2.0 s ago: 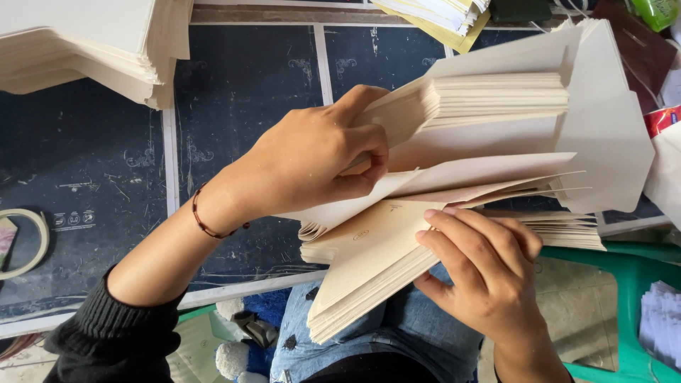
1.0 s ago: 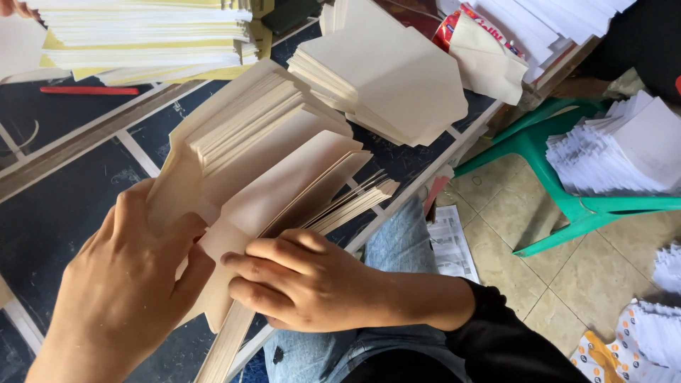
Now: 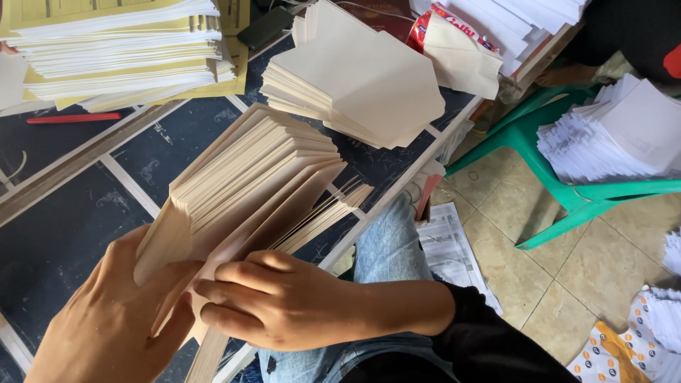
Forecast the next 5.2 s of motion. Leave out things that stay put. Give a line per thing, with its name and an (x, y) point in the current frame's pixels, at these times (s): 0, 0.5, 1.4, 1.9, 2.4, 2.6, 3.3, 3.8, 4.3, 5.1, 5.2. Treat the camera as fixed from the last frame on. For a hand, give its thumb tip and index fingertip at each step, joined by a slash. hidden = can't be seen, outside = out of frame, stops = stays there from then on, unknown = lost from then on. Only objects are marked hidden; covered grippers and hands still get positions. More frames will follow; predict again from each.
thick stack of cream envelope blanks: (239, 213) (245, 220) (239, 223) (234, 223) (241, 221) (236, 233) (202, 247) (216, 229) (213, 240) (203, 234) (203, 237)
left hand: (190, 305)/(202, 262) (200, 271)/(191, 288) (199, 270)/(203, 264) (190, 265)/(196, 268) (196, 271)/(157, 211) (207, 280)/(152, 212) (212, 277)/(170, 211) (205, 262)/(169, 188) (262, 233)/(176, 192) (267, 242)/(179, 198) (268, 240)/(176, 193)
right hand: (217, 312)/(207, 307) (226, 320)/(218, 313) (217, 316)/(206, 306) (211, 310)/(199, 301) (203, 310)/(177, 303) (239, 284)/(211, 205) (199, 262)/(249, 204) (307, 197)/(309, 122) (298, 220)/(312, 160) (295, 237)/(286, 172) (293, 233)/(285, 174)

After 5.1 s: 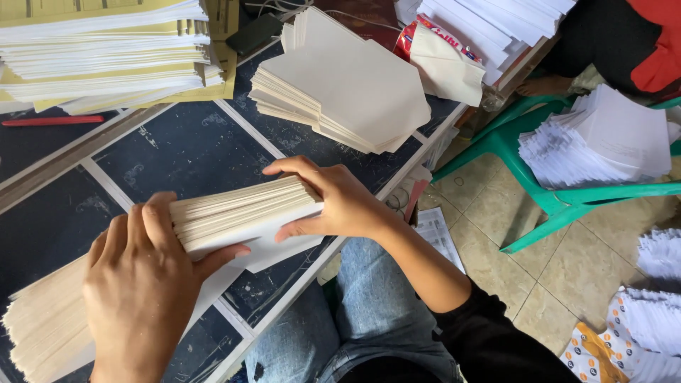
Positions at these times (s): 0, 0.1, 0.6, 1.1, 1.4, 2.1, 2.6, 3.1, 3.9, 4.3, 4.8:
thick stack of cream envelope blanks: (186, 239) (186, 242) (173, 312) (223, 342) (156, 374) (162, 347) (164, 328) (224, 347) (261, 366) (255, 375) (253, 381)
left hand: (251, 247)/(161, 203) (252, 245)/(158, 197) (234, 308)/(137, 292) (231, 350)/(148, 344) outside/(113, 362) (206, 359)/(80, 329) (208, 332)/(103, 328) unknown
right hand: (280, 242)/(271, 176) (279, 237)/(270, 179) (268, 299)/(261, 251) (262, 330)/(256, 283) outside/(232, 314) (265, 333)/(230, 252) (250, 313)/(242, 259) (265, 347)/(262, 288) (281, 303)/(264, 262) (274, 289)/(263, 282) (269, 294)/(261, 289)

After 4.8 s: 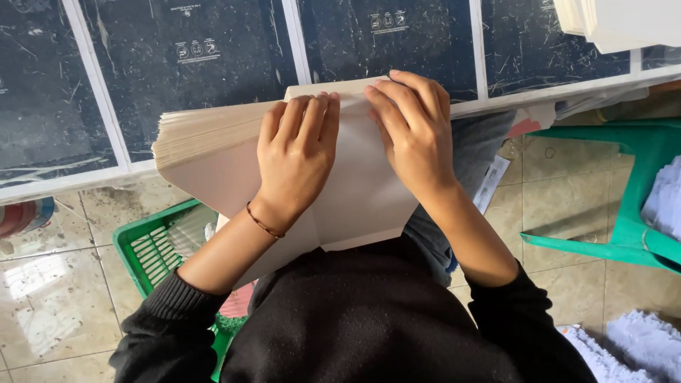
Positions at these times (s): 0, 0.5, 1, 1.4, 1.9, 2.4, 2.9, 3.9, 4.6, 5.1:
thick stack of cream envelope blanks: (309, 170) (309, 170) (306, 169) (307, 168) (306, 171) (316, 134) (315, 131) (320, 127) (334, 126) (343, 222)
thin batch of cream envelope blanks: hidden hidden hidden hidden hidden (329, 173) (320, 168) (325, 167) (341, 167) (330, 118)
left hand: (329, 99)/(332, 98) (328, 104)/(333, 103) (327, 107)/(333, 101) (317, 116)/(334, 107) (335, 119)/(331, 135) (327, 110)/(325, 106) (330, 103)/(325, 111) (335, 105)/(330, 106) (344, 115)/(335, 106) (289, 140)/(271, 105)
right hand: (372, 101)/(369, 90) (376, 98)/(365, 94) (372, 101)/(364, 94) (366, 98)/(360, 98) (361, 115)/(365, 120) (447, 149)/(462, 131) (342, 192)/(384, 137) (394, 159)/(391, 154) (421, 187)/(434, 138) (505, 114)/(552, 86)

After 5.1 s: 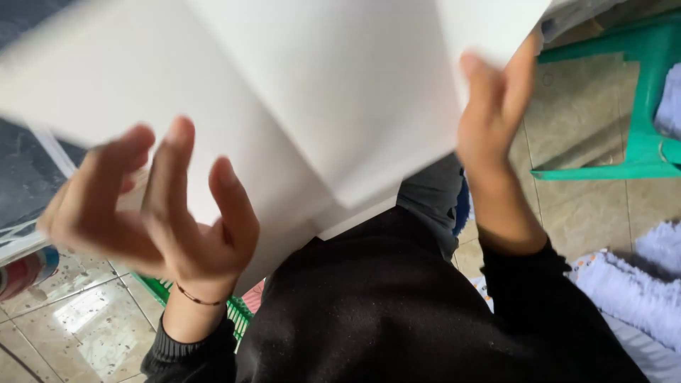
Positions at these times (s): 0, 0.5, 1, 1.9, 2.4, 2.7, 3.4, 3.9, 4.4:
thick stack of cream envelope blanks: (298, 229) (278, 162) (276, 163) (265, 129) (271, 122) (269, 125) (339, 221) (273, 161) (276, 167)
thin batch of cream envelope blanks: hidden hidden hidden (285, 164) (281, 154) (279, 156) (274, 130) outside outside
left hand: (212, 157)/(180, 123) (267, 100)/(266, 84) (253, 95)/(265, 98) (260, 102)/(261, 101) (253, 99)/(254, 96) (253, 99)/(255, 95) (169, 93)/(161, 62) (268, 109)/(260, 83) (251, 104)/(264, 91)
right hand: (474, 56)/(519, 12) (338, 46)/(326, 8) (320, 60)/(323, 74) (405, 107)/(421, 86) (351, 141)/(359, 122) (314, 182)/(330, 112) (419, 112)/(414, 101) (360, 13)/outside (310, 67)/(303, 68)

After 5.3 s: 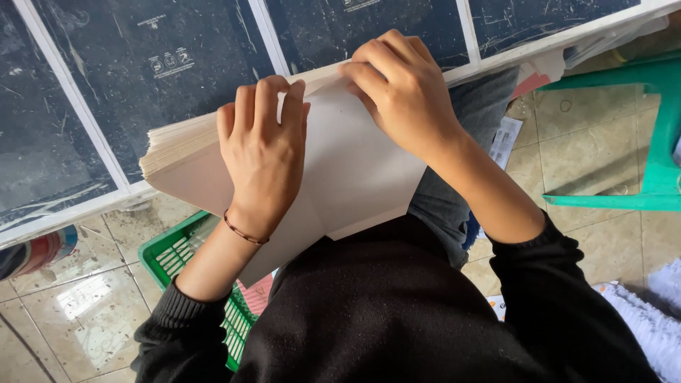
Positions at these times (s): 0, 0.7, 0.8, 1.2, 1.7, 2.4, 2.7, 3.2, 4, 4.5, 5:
thick stack of cream envelope blanks: (303, 165) (301, 172) (303, 171) (302, 174) (306, 170) (289, 130) (291, 126) (288, 111) (299, 159) stops
thin batch of cream envelope blanks: hidden hidden hidden hidden hidden (297, 164) (295, 158) (311, 156) outside outside hidden
left hand: (293, 94)/(296, 89) (300, 101)/(295, 93) (298, 101)/(295, 98) (298, 105)/(300, 114) (316, 99)/(310, 100) (288, 92)/(287, 97) (290, 95)/(288, 100) (283, 96)/(281, 93) (301, 99)/(301, 74) (293, 86)/(297, 100) (332, 121)/(312, 109)
right hand: (349, 70)/(345, 71) (349, 74)/(354, 81) (349, 74)/(354, 79) (347, 84)/(356, 99) (390, 108)/(379, 93) (370, 140)/(383, 113) (324, 180)/(349, 115) (397, 164)/(406, 129) (382, 33)/(384, 12) (347, 64)/(356, 82) (359, 117)/(351, 101)

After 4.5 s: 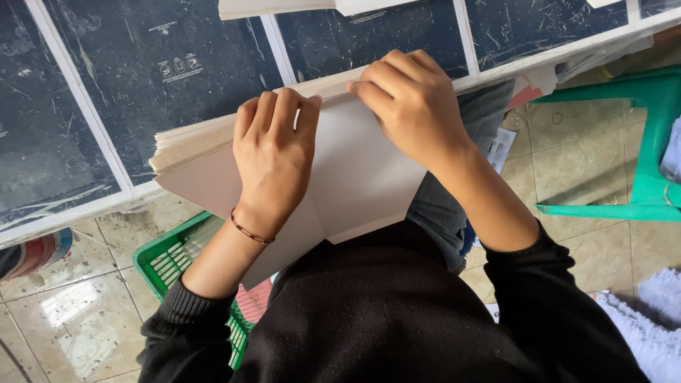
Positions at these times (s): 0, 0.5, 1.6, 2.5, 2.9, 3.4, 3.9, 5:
thick stack of cream envelope blanks: (306, 168) (306, 165) (300, 123) (308, 162) (307, 167) (303, 164) (300, 126) (300, 121)
thin batch of cream envelope blanks: hidden hidden (308, 161) (308, 8) stops
left hand: (304, 95)/(307, 108) (339, 130)/(320, 118) (309, 102)/(300, 103) (306, 99)/(305, 76) (305, 100)/(314, 91) (308, 109)/(311, 131) (300, 109)/(301, 114) (272, 105)/(273, 100)
right hand: (355, 76)/(363, 93) (365, 126)/(358, 110) (331, 200)/(353, 117) unknown

